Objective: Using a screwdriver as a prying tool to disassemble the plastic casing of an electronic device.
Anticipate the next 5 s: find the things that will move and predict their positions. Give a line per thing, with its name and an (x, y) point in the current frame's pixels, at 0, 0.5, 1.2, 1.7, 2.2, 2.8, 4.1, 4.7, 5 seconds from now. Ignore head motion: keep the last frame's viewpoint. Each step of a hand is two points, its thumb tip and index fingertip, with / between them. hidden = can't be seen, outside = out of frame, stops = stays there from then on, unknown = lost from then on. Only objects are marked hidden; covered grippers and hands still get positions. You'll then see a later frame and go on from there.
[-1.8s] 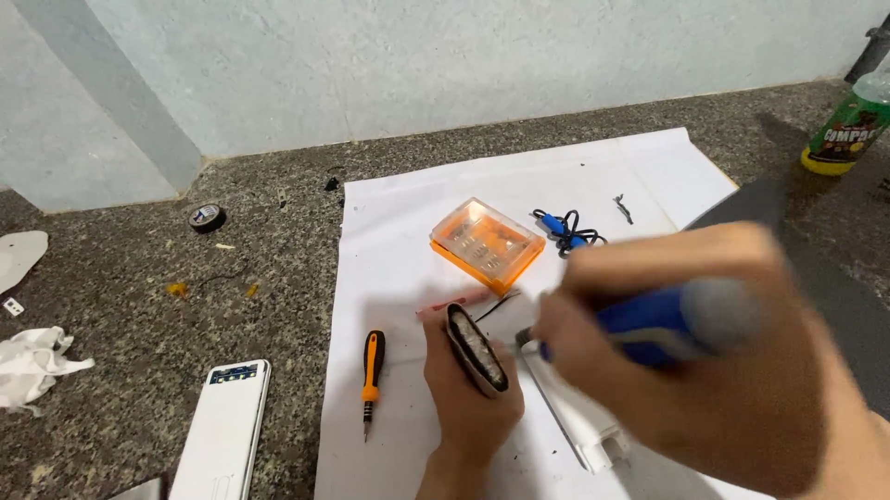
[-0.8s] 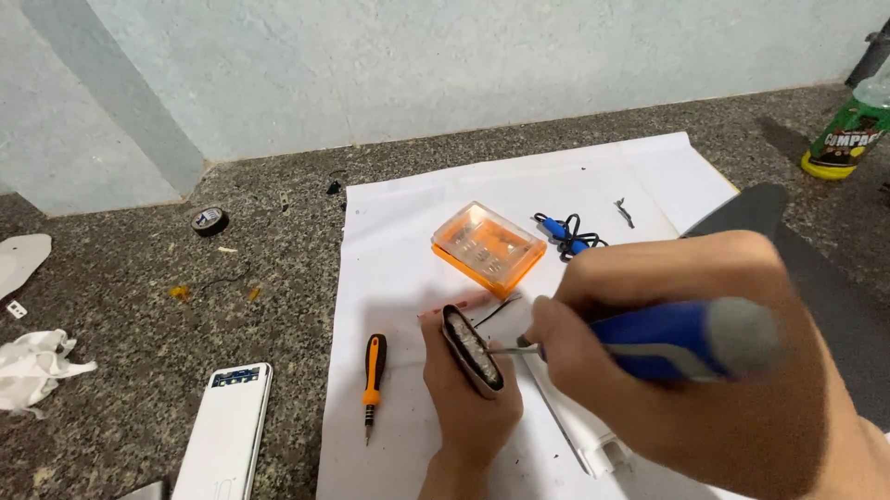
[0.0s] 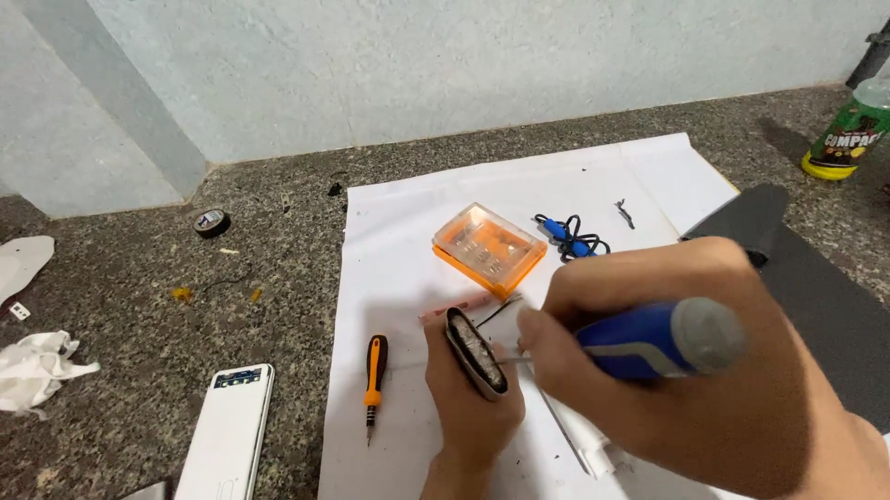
blue and gray screwdriver: (609, 343) (607, 337) (633, 338) (633, 343) (632, 333) (642, 337) (609, 332) (616, 334) (625, 329)
right hand: (528, 322)/(592, 376) (527, 320)/(597, 374) (523, 317)/(588, 372) (525, 309)/(589, 367) (535, 310)/(614, 366) (527, 312)/(603, 370) (525, 316)/(577, 367) (522, 317)/(538, 360) (531, 316)/(580, 363)

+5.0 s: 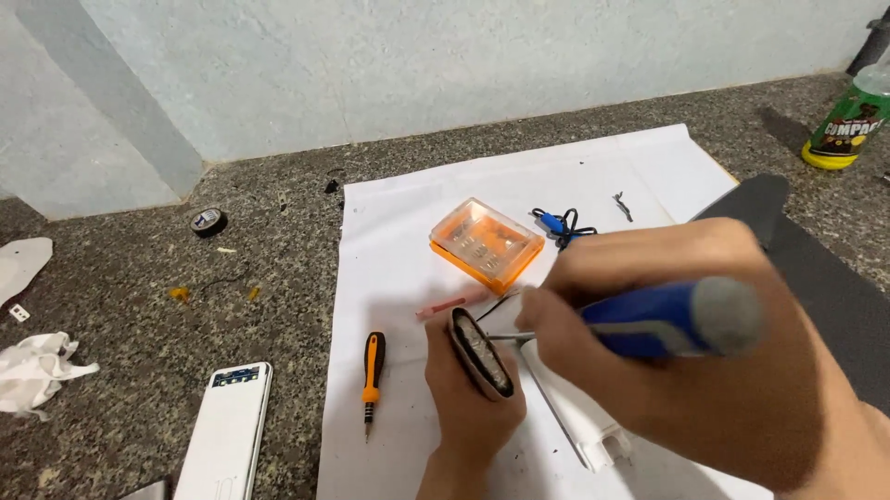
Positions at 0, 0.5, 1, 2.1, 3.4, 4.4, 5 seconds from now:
blue and gray screwdriver: (616, 322) (615, 324) (634, 307) (610, 329) (626, 322) (625, 317) (658, 311)
right hand: (522, 310)/(572, 357) (529, 305)/(605, 365) (544, 297)/(593, 358) (522, 315)/(560, 361) (539, 305)/(614, 365) (537, 306)/(588, 368) (556, 289)/(636, 360)

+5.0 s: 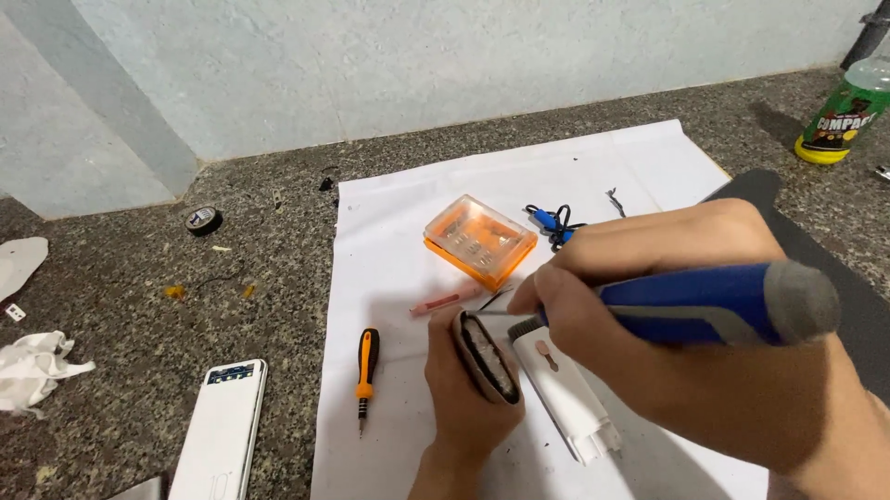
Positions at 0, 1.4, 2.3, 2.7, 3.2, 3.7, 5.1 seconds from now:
blue and gray screwdriver: (637, 306) (645, 308) (601, 336) (609, 347) (631, 336) (659, 318) (621, 397)
open-ended gray power bank casing: (485, 357) (490, 359) (483, 357) (480, 353) (488, 365) (457, 368) (460, 323)
left hand: (504, 343)/(471, 310) (506, 346)/(475, 314) (506, 356)/(468, 314) (502, 347)/(472, 314) (515, 362)/(474, 320) (489, 342)/(468, 333) (489, 357)/(464, 317)
right hand: (538, 285)/(616, 354) (540, 298)/(547, 358) (515, 329)/(583, 391) (522, 348)/(517, 402) (547, 347)/(540, 409) (559, 308)/(528, 380) unknown

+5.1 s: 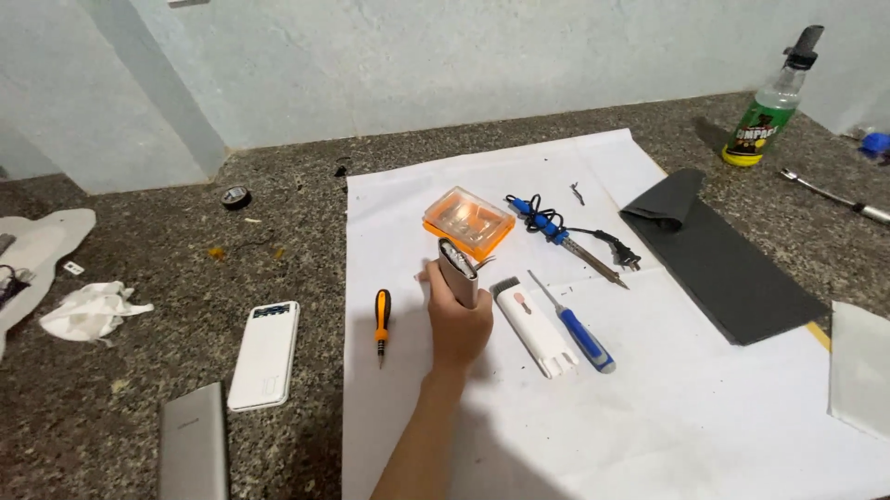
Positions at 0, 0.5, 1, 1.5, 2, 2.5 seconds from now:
blue and gray screwdriver: (572, 322) (572, 322) (572, 322) (572, 322) (576, 326) (621, 327)
left hand: (478, 298)/(460, 268) (474, 298)/(461, 277) (474, 299)/(460, 274) (471, 300)/(458, 285) (473, 295)/(460, 278) (493, 283)/(464, 268)

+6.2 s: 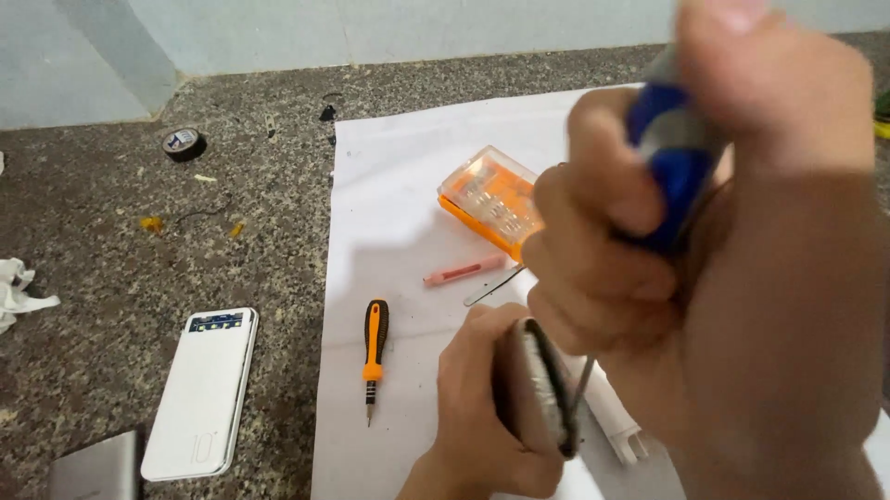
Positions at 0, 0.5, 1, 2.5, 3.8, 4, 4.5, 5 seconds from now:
blue and gray screwdriver: hidden (591, 181) (614, 194) (717, 187) (693, 191) (708, 177) (608, 245) (668, 236)
open-ended gray power bank casing: (534, 390) (519, 399) (501, 378) (493, 348) (486, 347) (492, 348) (526, 414) (527, 405)
left hand: (544, 389)/(528, 318) (548, 386)/(524, 340) (550, 378)/(522, 335) (540, 350)/(506, 317) (517, 359)/(504, 307) (523, 368)/(498, 328) (538, 376)/(543, 361) (540, 393)/(526, 349)

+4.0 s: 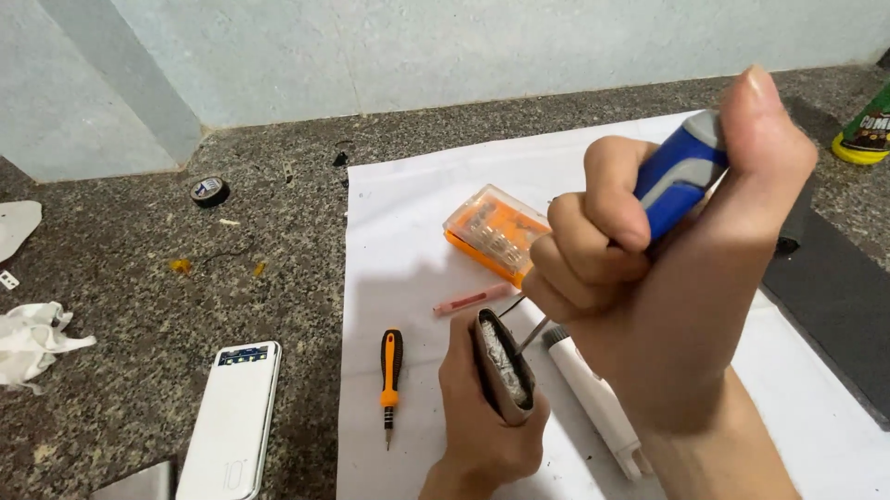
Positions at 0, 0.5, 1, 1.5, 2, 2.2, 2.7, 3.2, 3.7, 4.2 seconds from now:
blue and gray screwdriver: (654, 222) (589, 272) (629, 265) (649, 254) (661, 220) (661, 216) (671, 223) (649, 283) (643, 256) (651, 241)
open-ended gray power bank casing: (502, 367) (535, 422) (536, 417) (532, 404) (526, 395) (523, 394) (526, 397) (525, 389) (504, 368) (517, 385)
left hand: (530, 384)/(507, 348) (544, 388)/(548, 374) (547, 406)/(533, 366) (547, 399)/(529, 348) (550, 390)/(522, 346) (550, 387)/(522, 360) (550, 394)/(510, 344) (550, 375)/(520, 341) (540, 368)/(507, 336) (552, 381)/(527, 345)
right hand: (746, 82)/(648, 246) (618, 97)/(559, 258) (768, 78)/(619, 274) (756, 92)/(637, 281) (773, 67)/(677, 261) (760, 62)/(674, 248) (776, 64)/(683, 248) (771, 164)/(611, 322) (830, 184)/(634, 289) (794, 70)/(665, 278)

